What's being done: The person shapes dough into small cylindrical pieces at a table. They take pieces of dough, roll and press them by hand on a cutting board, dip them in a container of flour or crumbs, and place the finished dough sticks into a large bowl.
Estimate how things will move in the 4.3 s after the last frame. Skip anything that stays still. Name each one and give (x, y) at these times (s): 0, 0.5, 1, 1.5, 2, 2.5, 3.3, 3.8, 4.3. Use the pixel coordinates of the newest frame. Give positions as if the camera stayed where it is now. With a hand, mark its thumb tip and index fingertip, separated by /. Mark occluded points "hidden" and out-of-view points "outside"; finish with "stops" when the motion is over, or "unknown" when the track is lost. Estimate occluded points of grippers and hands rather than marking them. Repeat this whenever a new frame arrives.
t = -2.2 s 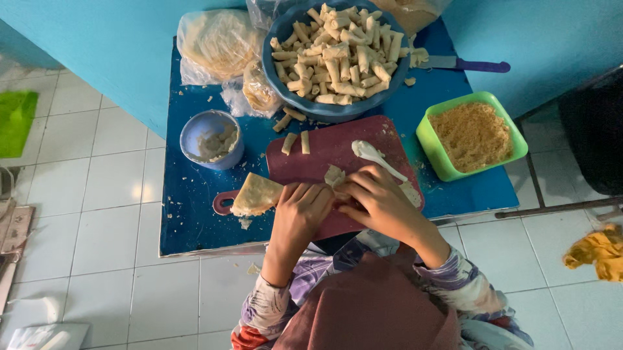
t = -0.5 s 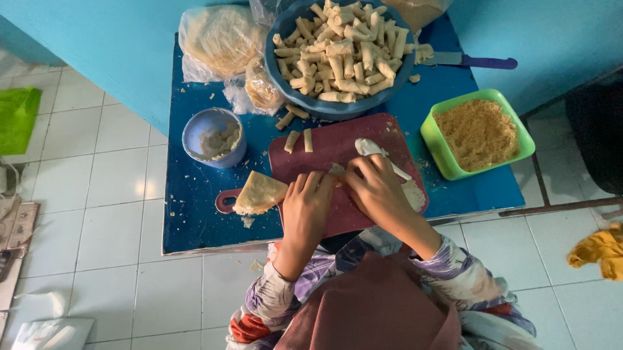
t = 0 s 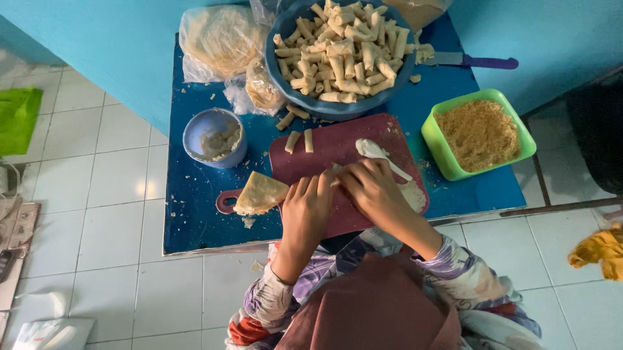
thin dough wrapper piece: (336, 174) (335, 171) (327, 159) (324, 153) (319, 146) stops
thin dough wrapper piece: hidden hidden hidden hidden hidden (257, 188) (268, 174) (340, 141) (346, 183)
left hand: (333, 186)/(329, 177) (327, 187)/(329, 165) (302, 174)/(298, 145) (350, 161)/(352, 127) (375, 181)/(387, 155) (285, 222)/(286, 205) (274, 219)/(270, 193) (271, 216)/(266, 192) (332, 214)/(332, 190)
right hand: (350, 189)/(341, 174) (348, 181)/(340, 165) (337, 156)/(328, 137) (304, 211)/(290, 192) (281, 248)/(257, 243) (275, 199)/(269, 193) (279, 166)/(278, 163) (353, 144)/(354, 139) (385, 157)/(384, 139)

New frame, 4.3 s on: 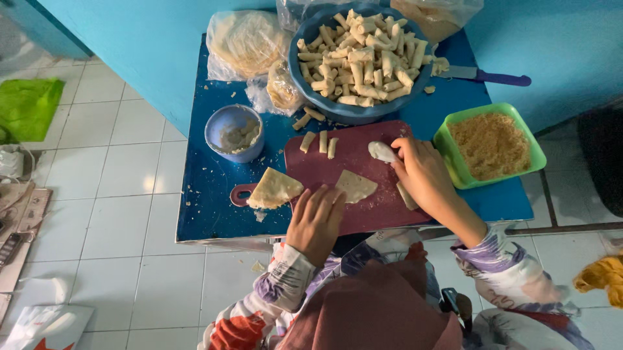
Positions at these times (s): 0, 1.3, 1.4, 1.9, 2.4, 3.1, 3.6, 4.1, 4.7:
white plastic spoon: (389, 156) (377, 148) (385, 142) (376, 154) stops
left hand: (338, 217)/(340, 193) (358, 225)/(356, 199) (357, 225)/(355, 200) (355, 224)/(351, 202) (340, 208)/(327, 197) (347, 205)/(327, 195) (352, 210)/(329, 197) (353, 209)/(338, 190) (349, 206)/(349, 200)
right hand: (394, 164)/(395, 147) (390, 164)/(383, 152) (395, 155)/(391, 148) (469, 134)/(479, 128) (476, 146)/(474, 142) (364, 188)/(366, 184) (358, 200)/(358, 191) (370, 199)/(375, 189) (364, 199)/(363, 185)

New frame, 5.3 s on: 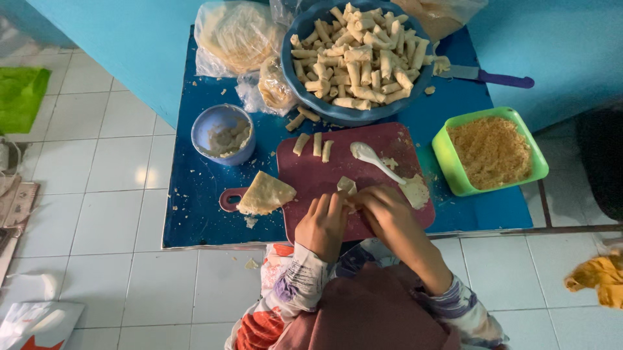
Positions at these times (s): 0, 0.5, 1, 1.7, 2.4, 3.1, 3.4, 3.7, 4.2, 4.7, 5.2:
thin dough wrapper piece: (348, 192) (349, 186) (351, 183) (352, 181) (351, 179) (354, 186) (350, 189) (343, 180) (307, 125) (309, 119) (309, 119)
left hand: (348, 209)/(344, 201) (345, 201)/(342, 195) (348, 191)/(344, 184) (347, 199)/(347, 187) (344, 196)/(344, 182) (344, 203)/(346, 183) (341, 202)/(341, 174) (299, 192)/(298, 164) (289, 205)/(279, 187) (287, 196)/(279, 186) (273, 186)/(270, 185)
right hand: (363, 209)/(351, 196) (356, 209)/(355, 196) (360, 195)/(359, 185) (360, 196)/(359, 187) (357, 192)/(354, 179) (361, 194)/(357, 185) (364, 207)/(353, 183) (355, 188)/(346, 167) (318, 163)/(305, 142) (311, 195)/(303, 182) (307, 202)/(297, 190)

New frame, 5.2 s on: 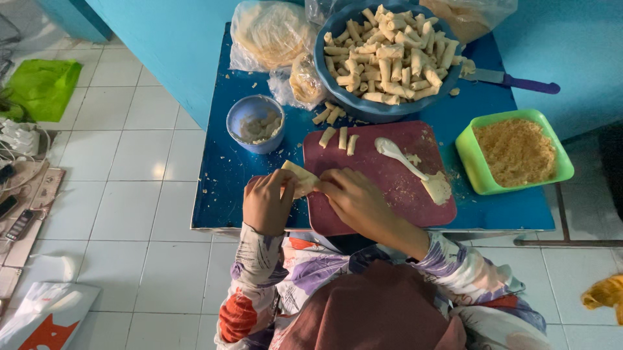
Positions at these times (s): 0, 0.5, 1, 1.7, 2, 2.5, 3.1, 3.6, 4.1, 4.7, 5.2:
white plastic spoon: (398, 156) (398, 156) (400, 154) (383, 165) (374, 175) (393, 168) (379, 176) (379, 159) (400, 149) (407, 163) (407, 163)
thin dough wrapper piece: (300, 179) (264, 165) (361, 177) (369, 188) (369, 189) (370, 187) (364, 187) (367, 187) stops
left hand: (294, 179)/(290, 179) (248, 164)/(249, 163) (358, 184)/(352, 184) (361, 213)/(367, 197) (361, 215)/(367, 197) (362, 214)/(369, 198) (361, 213)/(366, 198) (362, 215)/(367, 199) (365, 212)/(369, 197) (339, 204)/(349, 181) (333, 200)/(346, 181)
right hand: (326, 196)/(317, 184) (323, 197)/(302, 180) (404, 165)/(404, 149) (397, 182)/(383, 166) (390, 190)/(372, 173) (407, 180)/(397, 172) (393, 189)/(388, 179) (391, 175)/(383, 160) (409, 166)/(406, 161) (487, 164)/(487, 155) (509, 149)/(507, 148)

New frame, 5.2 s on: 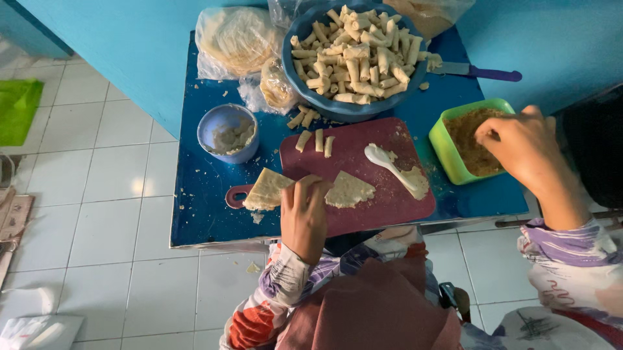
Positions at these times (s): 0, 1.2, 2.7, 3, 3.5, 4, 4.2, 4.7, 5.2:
left hand: (316, 202)/(327, 182) (344, 207)/(327, 188) (342, 214)/(339, 199) (339, 211)/(339, 198) (342, 195)/(337, 190) (337, 203)/(343, 189) (334, 207)/(343, 190) (340, 198)/(338, 189) (337, 188)/(335, 182)
right hand: (481, 136)/(480, 136) (348, 198)/(350, 191) (353, 203)/(350, 193) (353, 212)/(349, 199) (354, 197)/(352, 190) (360, 200)/(354, 192) (363, 207)/(353, 195) (355, 202)/(353, 190) (352, 192)/(349, 185)

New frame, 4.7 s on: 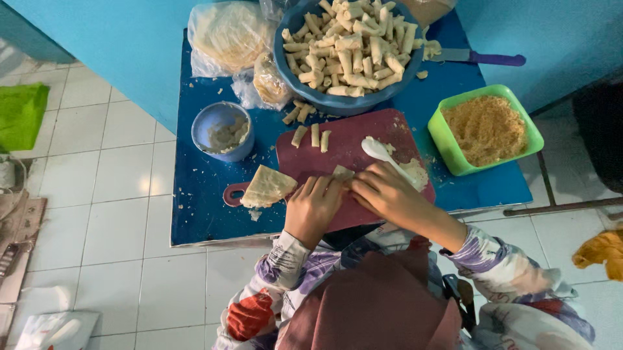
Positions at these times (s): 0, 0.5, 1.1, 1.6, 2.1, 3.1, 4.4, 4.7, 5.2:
white plastic spoon: (384, 155) (384, 155) (384, 155) (384, 155) (384, 155) (384, 155) (384, 152) (376, 156) (365, 161)
thin dough wrapper piece: (344, 177) (342, 177) (341, 176) (339, 173) (333, 169) hidden (308, 122) stops
thin dough wrapper piece: hidden hidden hidden hidden hidden (281, 179) (344, 161) (356, 174) (354, 178)
left hand: (340, 192)/(338, 183) (337, 183)/(334, 176) (341, 185)/(338, 172) (331, 186)/(334, 175) (325, 178)/(325, 153) (286, 194)/(278, 184) (347, 170)/(343, 169) (360, 194)/(361, 183) (352, 206)/(355, 183)
right hand: (356, 196)/(353, 184) (352, 186)/(349, 179) (350, 188)/(346, 173) (350, 179)/(348, 170) (352, 179)/(339, 161) (319, 187)/(302, 178) (391, 160)/(394, 138) (384, 165)/(384, 150) (379, 169)/(367, 156)

